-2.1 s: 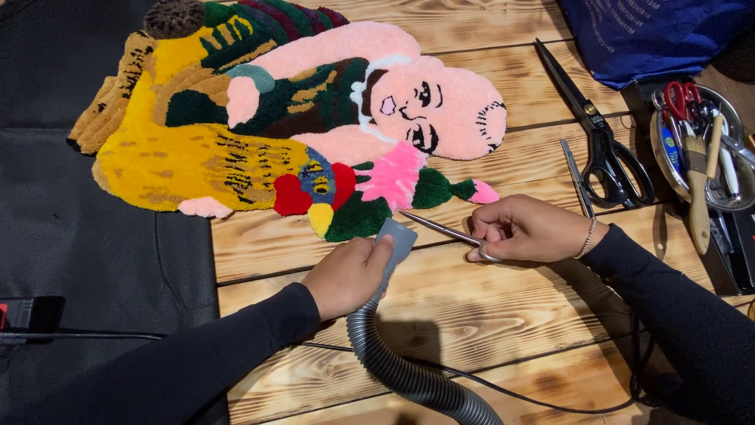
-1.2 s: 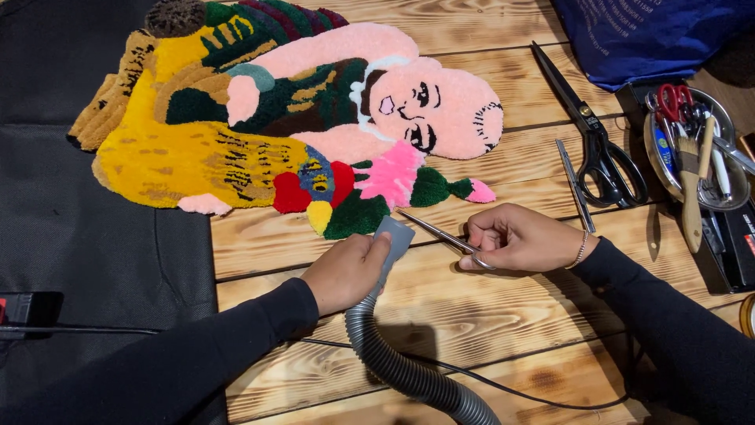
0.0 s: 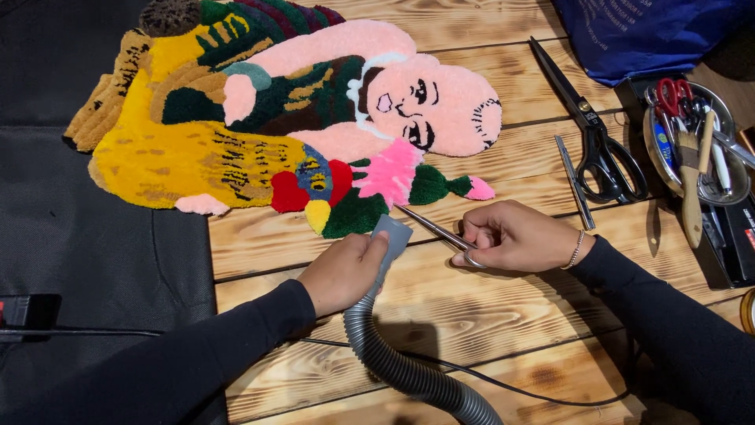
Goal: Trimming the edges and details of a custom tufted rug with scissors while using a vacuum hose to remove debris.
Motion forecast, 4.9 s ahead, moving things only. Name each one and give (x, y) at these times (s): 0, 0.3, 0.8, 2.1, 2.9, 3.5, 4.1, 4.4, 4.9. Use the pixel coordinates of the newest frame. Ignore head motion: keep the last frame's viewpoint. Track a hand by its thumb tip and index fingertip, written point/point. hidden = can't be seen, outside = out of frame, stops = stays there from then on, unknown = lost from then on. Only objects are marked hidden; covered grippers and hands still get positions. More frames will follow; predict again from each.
small silver scissors: (446, 234) (445, 235) (443, 233) (442, 232) (460, 221) (460, 212) stops
right hand: (459, 266)/(485, 257) (460, 264)/(485, 256) (453, 266)/(485, 253) (460, 266)/(483, 247) (480, 249)/(503, 231) (485, 230)/(507, 217) stops

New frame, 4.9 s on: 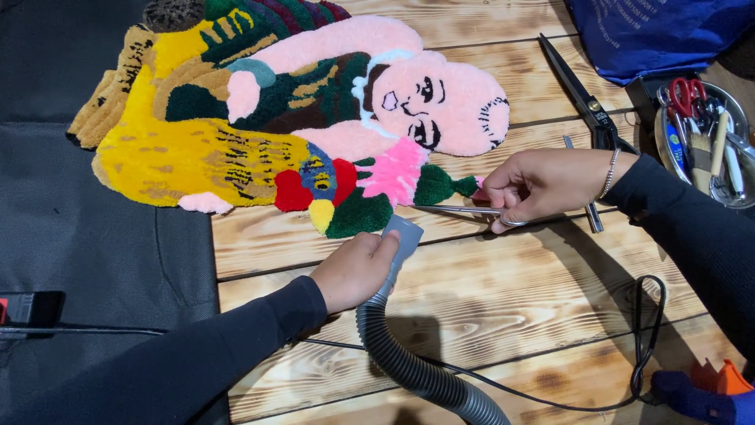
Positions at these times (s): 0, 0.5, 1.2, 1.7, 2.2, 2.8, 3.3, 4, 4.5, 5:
small silver scissors: (471, 210) (469, 215) (494, 222) (467, 238) (430, 244) (399, 246) (381, 250) (369, 281) stops
gray ribbed vacuum hose with nozzle: (385, 351) (385, 350) (385, 353) (369, 384) (342, 392) (322, 395) (313, 394) (269, 377) stops
left hand: (396, 233)/(384, 279) (396, 232)/(387, 278) (397, 234)/(386, 279) (381, 266)/(370, 313) (339, 269)/(341, 311) (320, 271)/(322, 312) (310, 269)/(305, 313) (288, 248)/(286, 277) (297, 249)/(276, 289) (298, 248)/(278, 288)
right hand: (499, 226)/(521, 215) (493, 234)/(517, 221) (519, 244)/(548, 224) (495, 255)/(509, 245) (464, 259)/(481, 244) (428, 267)/(452, 241) (410, 271)/(433, 253) (381, 316)/(407, 315) (382, 309)/(403, 313) (380, 316)/(404, 317)

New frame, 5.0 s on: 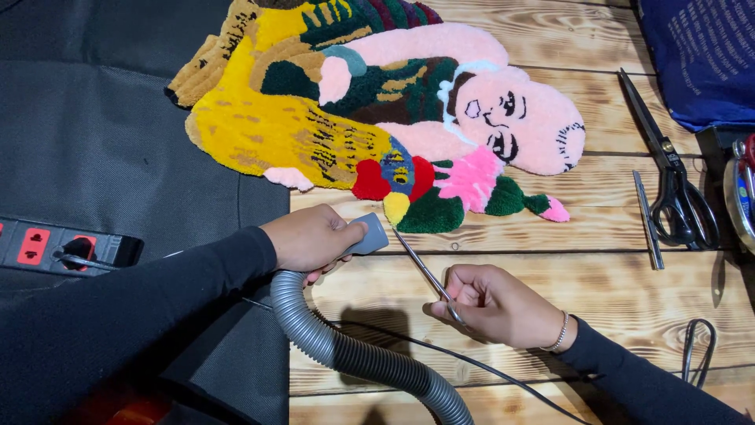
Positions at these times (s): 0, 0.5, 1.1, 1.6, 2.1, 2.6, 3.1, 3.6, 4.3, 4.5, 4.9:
small silver scissors: (427, 273) (424, 274) (420, 274) (421, 278) (418, 269) (412, 268) (403, 266) (400, 271) (402, 267) (402, 263) (397, 270)
right hand: (436, 307)/(459, 313) (427, 308)/(456, 315) (421, 311)/(456, 320) (422, 313)/(458, 318) (419, 304)/(450, 311) (414, 304)/(442, 311) (395, 301)/(432, 309) (413, 304)/(424, 308) (400, 293)/(416, 306) (400, 294)/(416, 305) (391, 298)/(416, 312)

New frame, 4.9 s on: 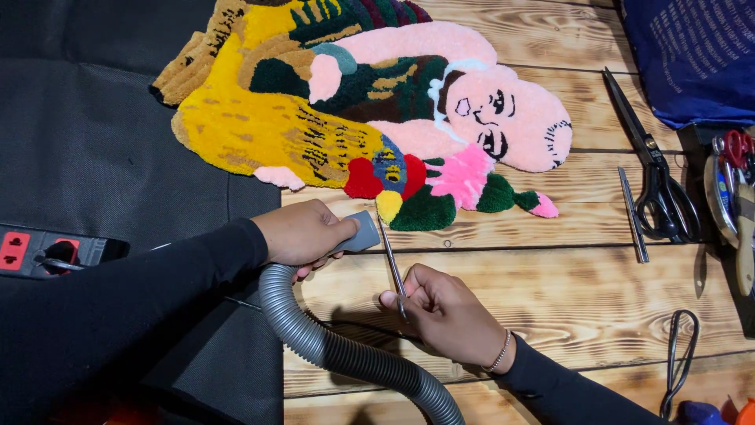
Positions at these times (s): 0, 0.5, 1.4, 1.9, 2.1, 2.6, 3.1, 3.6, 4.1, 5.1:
small silver scissors: (393, 268) (391, 268) (391, 268) (391, 265) (392, 266) (391, 266) (389, 269) (423, 249) (437, 235) (435, 242)
gray ribbed vacuum hose with nozzle: (308, 340) (307, 340) (309, 340) (308, 341) (308, 340) (308, 340) (308, 341) (311, 318) (312, 330) (306, 347)
left hand: (355, 225)/(332, 260) (355, 225)/(332, 260) (355, 224)/(332, 260) (355, 225)/(332, 260) (354, 225)/(331, 259) (354, 225)/(331, 260) (354, 226)/(331, 260) (356, 195)/(344, 235) (361, 214)/(347, 252) (370, 235)/(346, 269)
right hand: (387, 296)/(412, 309) (384, 300)/(411, 311) (382, 299)/(409, 312) (382, 295)/(409, 310) (383, 298)/(410, 310) (384, 296)/(409, 311) (382, 301)/(410, 312) (418, 284)/(427, 292) (437, 264)/(440, 277) (447, 262)/(453, 285)

